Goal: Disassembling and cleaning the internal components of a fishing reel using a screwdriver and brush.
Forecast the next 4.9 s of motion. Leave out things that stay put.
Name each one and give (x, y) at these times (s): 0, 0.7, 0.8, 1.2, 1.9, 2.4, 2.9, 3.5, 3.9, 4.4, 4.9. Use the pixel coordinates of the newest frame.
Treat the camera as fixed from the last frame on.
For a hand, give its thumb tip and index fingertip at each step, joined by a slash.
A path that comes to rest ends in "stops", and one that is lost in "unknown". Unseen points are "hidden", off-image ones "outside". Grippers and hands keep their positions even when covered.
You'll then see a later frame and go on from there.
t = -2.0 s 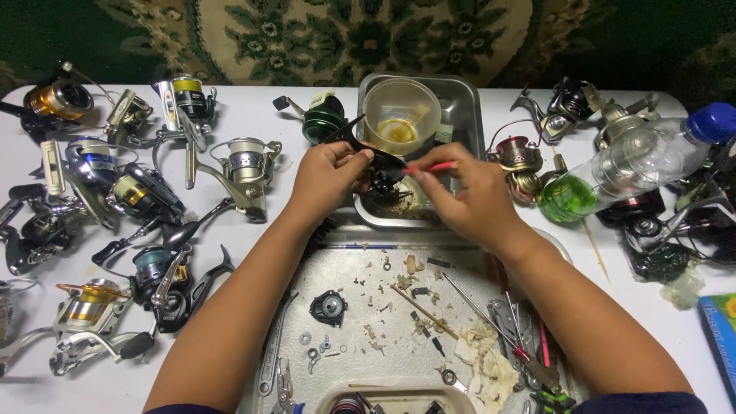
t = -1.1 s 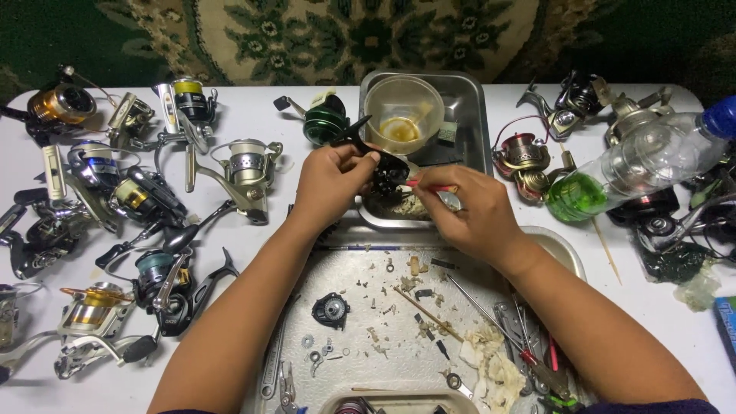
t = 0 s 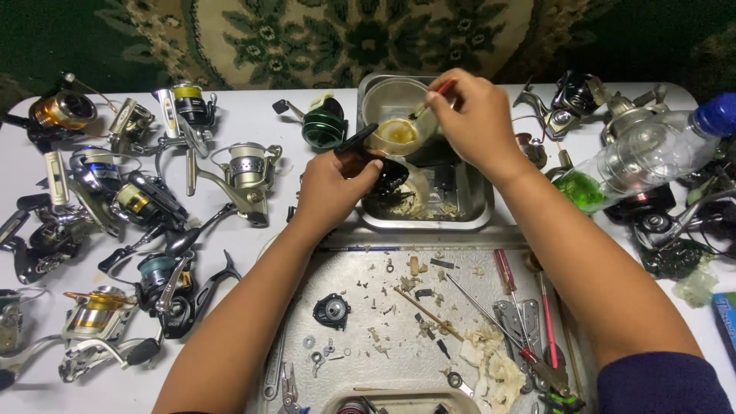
red-handled small brush: (435, 98) (468, 114) (465, 141) (439, 186) (427, 199) (433, 192) (439, 187) (438, 198) (437, 191) (439, 181) (436, 193)
right hand: (429, 96)/(428, 98) (469, 106)/(468, 107) (463, 135)/(462, 137) (426, 185)/(424, 183) (424, 201)/(410, 195) (422, 191)/(415, 188) (425, 188)/(420, 185) (425, 197)/(417, 196) (425, 189)/(420, 187) (430, 181)/(425, 179) (423, 197)/(420, 194)

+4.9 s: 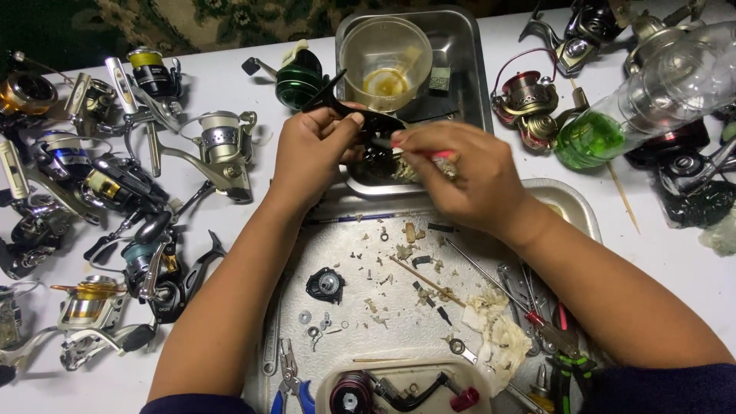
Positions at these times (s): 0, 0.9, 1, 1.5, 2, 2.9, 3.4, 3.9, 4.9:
red-handled small brush: (421, 149) (473, 80) (471, 62) (405, 53) (435, 40) (422, 132) (427, 132) (426, 128) (428, 136)
left hand: (357, 121)/(363, 113) (350, 115)/(359, 110) (352, 116)/(358, 108) (352, 119)/(356, 111) (349, 112)/(354, 125) (356, 112)/(362, 122) (355, 111)/(355, 126) (359, 115)/(336, 138) (354, 115)/(361, 112)
right hand: (406, 155)/(402, 152) (477, 76)/(474, 78) (471, 57)/(468, 57) (392, 58)/(394, 54) (434, 32)/(428, 36) (411, 135)/(410, 128) (409, 138)/(409, 131) (412, 132)/(411, 128) (417, 132)/(410, 131)

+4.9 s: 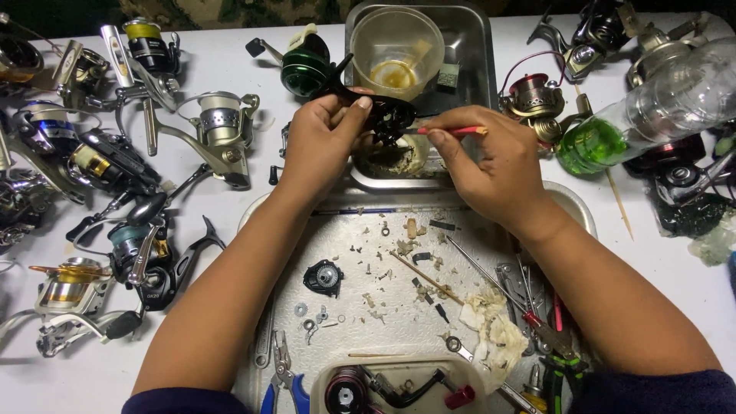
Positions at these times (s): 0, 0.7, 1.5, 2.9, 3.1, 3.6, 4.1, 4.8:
red-handled small brush: (443, 131) (439, 148) (448, 139) (487, 61) (438, 36) (418, 42) (473, 66) (443, 131)
left hand: (365, 105)/(370, 103) (365, 102)/(369, 102) (360, 105)/(362, 114) (370, 101)/(369, 109) (370, 104)/(366, 111) (366, 102)/(363, 116) (359, 93)/(359, 103) (367, 108)/(371, 101)
right hand: (432, 126)/(425, 125) (422, 140)/(417, 139) (434, 134)/(424, 135) (482, 57)/(476, 56) (429, 38)/(425, 30) (413, 42)/(415, 46) (471, 59)/(465, 68) (425, 125)/(423, 127)

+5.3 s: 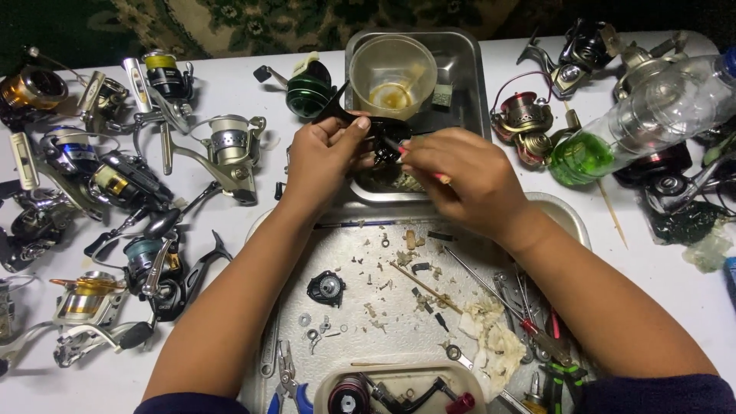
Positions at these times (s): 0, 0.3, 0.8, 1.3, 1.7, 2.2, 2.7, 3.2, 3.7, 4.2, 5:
red-handled small brush: (419, 161) (420, 158) (433, 143) (429, 145) (435, 145) (431, 144) (440, 147) (443, 140) (438, 146) (438, 152) (443, 144)
right hand: (408, 159)/(403, 159) (407, 159)/(402, 159) (419, 146)/(418, 146) (414, 144)/(410, 144) (418, 146)/(414, 145) (420, 143)/(413, 143) (428, 148)/(422, 147) (434, 140)/(434, 137) (426, 152)/(419, 149) (429, 154)/(424, 153) (432, 151)/(426, 152)

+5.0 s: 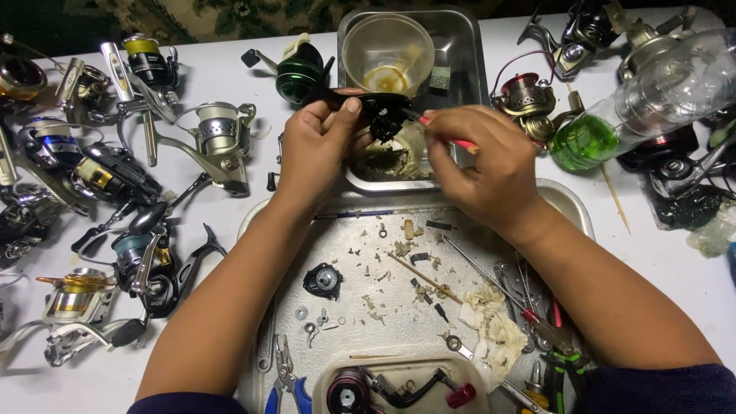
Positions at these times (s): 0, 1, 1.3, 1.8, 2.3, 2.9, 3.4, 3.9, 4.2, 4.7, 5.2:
red-handled small brush: (440, 129) (446, 120) (441, 131) (429, 143) (447, 128) (478, 113) (472, 103) (491, 113) (439, 143) (451, 122) (433, 134)
right hand: (429, 137)/(423, 138) (435, 124)/(430, 126) (429, 141)/(422, 142) (416, 147)/(410, 149) (435, 135)/(430, 136) (462, 115)/(462, 115) (463, 104)/(471, 100) (480, 119)/(482, 114) (436, 153)/(431, 145) (442, 130)/(442, 123) (432, 142)/(435, 137)

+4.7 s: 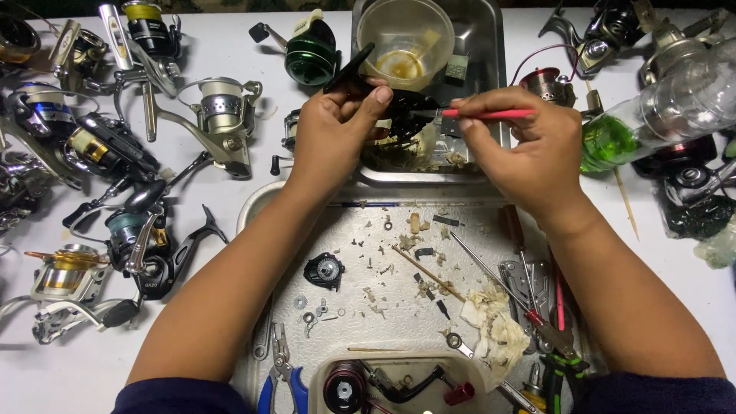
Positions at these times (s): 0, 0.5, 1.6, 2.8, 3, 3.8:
red-handled small brush: (471, 114) (452, 125) (446, 136) (522, 69) (530, 64) (526, 77)
left hand: (387, 94)/(387, 90) (389, 91)/(383, 89) (396, 99)/(387, 94) (371, 86)/(360, 82) (372, 87)/(359, 80) (370, 101)/(357, 73)
right hand: (462, 121)/(462, 114) (449, 133)/(453, 129) (434, 135)/(465, 139) (538, 78)/(543, 61) (544, 67)/(555, 48) (541, 76)/(546, 73)

